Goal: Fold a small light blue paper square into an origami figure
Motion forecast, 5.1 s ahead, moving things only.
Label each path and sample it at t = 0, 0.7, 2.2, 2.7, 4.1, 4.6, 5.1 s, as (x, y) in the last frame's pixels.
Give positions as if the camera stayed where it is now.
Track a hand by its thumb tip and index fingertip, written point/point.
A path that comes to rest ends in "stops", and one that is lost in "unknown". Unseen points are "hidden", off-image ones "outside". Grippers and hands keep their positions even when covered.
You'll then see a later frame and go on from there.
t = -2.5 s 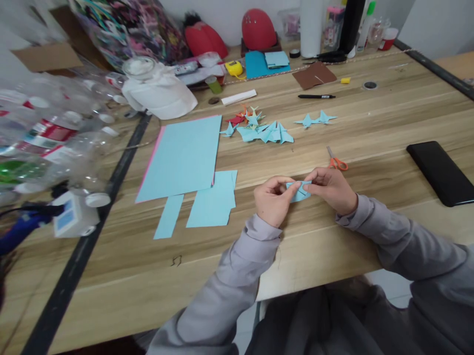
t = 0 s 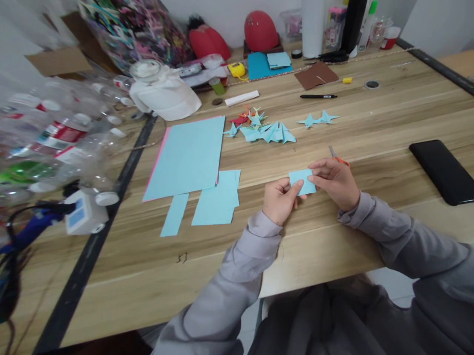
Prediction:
left hand: (309, 179)/(305, 191) (307, 178)/(304, 190) (305, 180)/(301, 176) (302, 178)/(300, 175) (308, 180)/(306, 180) (309, 183)/(304, 182) (306, 177)/(304, 188)
right hand: (304, 182)/(311, 169) (303, 181)/(307, 173) (307, 180)/(304, 176) (307, 178)/(306, 172) (305, 181)/(303, 174) (305, 180)/(308, 185) (306, 180)/(310, 185)

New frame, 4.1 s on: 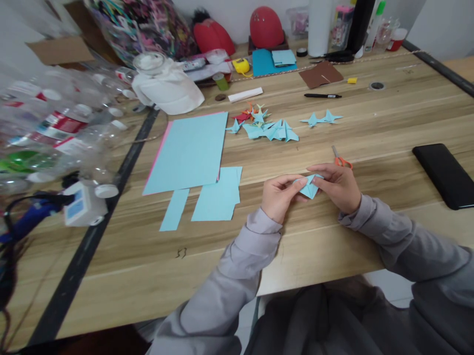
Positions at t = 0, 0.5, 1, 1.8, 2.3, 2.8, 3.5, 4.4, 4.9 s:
left hand: (311, 180)/(308, 179) (311, 182)/(306, 181) (309, 176)/(306, 188) (310, 182)/(304, 191) (308, 179)/(299, 194) (311, 183)/(306, 177) (299, 173)/(295, 173) (306, 187)/(308, 174) (306, 182)/(304, 177)
right hand: (308, 180)/(305, 173) (307, 179)/(310, 184) (309, 179)/(312, 185) (309, 180)/(311, 188) (308, 180)/(315, 189) (311, 172)/(317, 184) (305, 185)/(306, 176) (306, 178)/(314, 182) (310, 176)/(310, 173)

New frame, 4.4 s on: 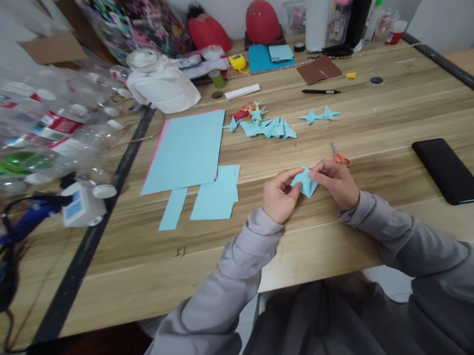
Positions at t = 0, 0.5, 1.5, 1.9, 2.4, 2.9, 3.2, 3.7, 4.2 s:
left hand: (305, 184)/(307, 171) (305, 180)/(303, 174) (311, 182)/(303, 176) (316, 191)/(304, 175) (307, 185)/(304, 174) (303, 176)/(300, 174) (301, 181)/(297, 165) (299, 182)/(303, 171) (300, 181)/(303, 173)
right hand: (305, 175)/(313, 179) (308, 173)/(309, 170) (308, 177)/(309, 169) (310, 175)/(311, 169) (307, 177)/(308, 171) (307, 176)/(303, 164) (302, 181)/(303, 170) (303, 181)/(307, 180) (304, 180)/(307, 177)

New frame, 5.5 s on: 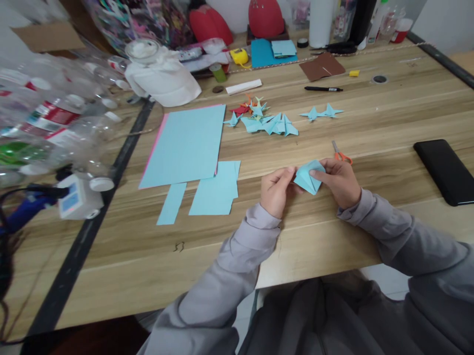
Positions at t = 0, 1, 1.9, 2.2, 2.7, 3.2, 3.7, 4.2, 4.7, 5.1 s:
small light blue folded paper: (309, 177) (305, 195) (312, 178) (310, 177) (310, 179) (309, 181) (310, 187) (307, 196) stops
left hand: (297, 165)/(305, 176) (306, 171)/(311, 176) (308, 173)/(307, 175) (306, 172)/(304, 176) (306, 176)/(303, 174) (306, 176)/(301, 176) (313, 182)/(311, 174) (316, 184)/(313, 179) (316, 184)/(312, 181) (313, 182)/(314, 184)
right hand: (307, 173)/(311, 173) (297, 193)/(307, 190) (304, 177)/(311, 177) (301, 179)/(308, 178) (303, 176)/(307, 179) (303, 176)/(306, 182) (301, 185)/(307, 185) (297, 192)/(312, 195) (297, 194)/(310, 196) (296, 195)/(311, 196)

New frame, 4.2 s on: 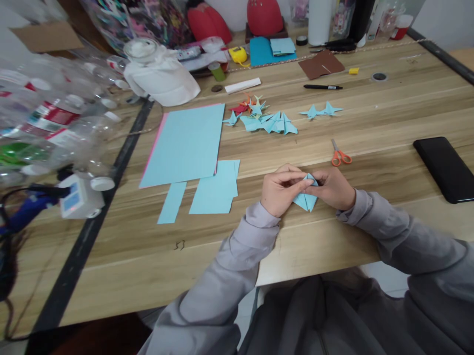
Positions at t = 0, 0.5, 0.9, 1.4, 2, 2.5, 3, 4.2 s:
left hand: (315, 182)/(312, 177) (315, 182)/(311, 179) (312, 180)/(313, 182) (317, 183)/(315, 183) (308, 174)/(299, 177) (307, 173)/(311, 178) (309, 174)/(312, 178) (310, 178)/(309, 179)

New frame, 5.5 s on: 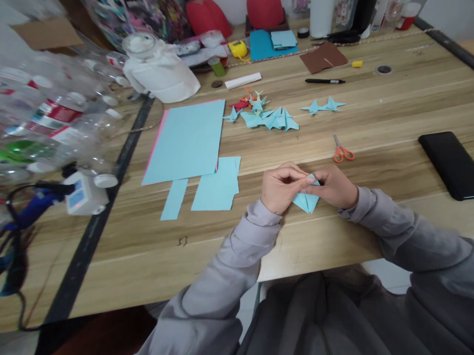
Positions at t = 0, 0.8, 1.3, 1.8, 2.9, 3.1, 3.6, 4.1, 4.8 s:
small light blue folded paper: (307, 195) (306, 195) (309, 186) (302, 171) (302, 174) (303, 178) (303, 176) (308, 180) (308, 185)
left hand: (318, 179)/(312, 181) (310, 168)/(306, 181) (309, 170)/(306, 175) (304, 166)/(298, 159) (307, 169)/(297, 160) (308, 170)/(301, 161) (309, 169)/(300, 163) (307, 175)/(304, 161) (305, 176)/(301, 175)
right hand: (298, 192)/(307, 194) (295, 194)/(312, 197) (297, 186)/(307, 190) (311, 159)/(309, 170) (303, 171)/(305, 174) (301, 174)/(308, 175) (302, 171)/(307, 175) (303, 175)/(313, 177) (300, 181)/(305, 177)

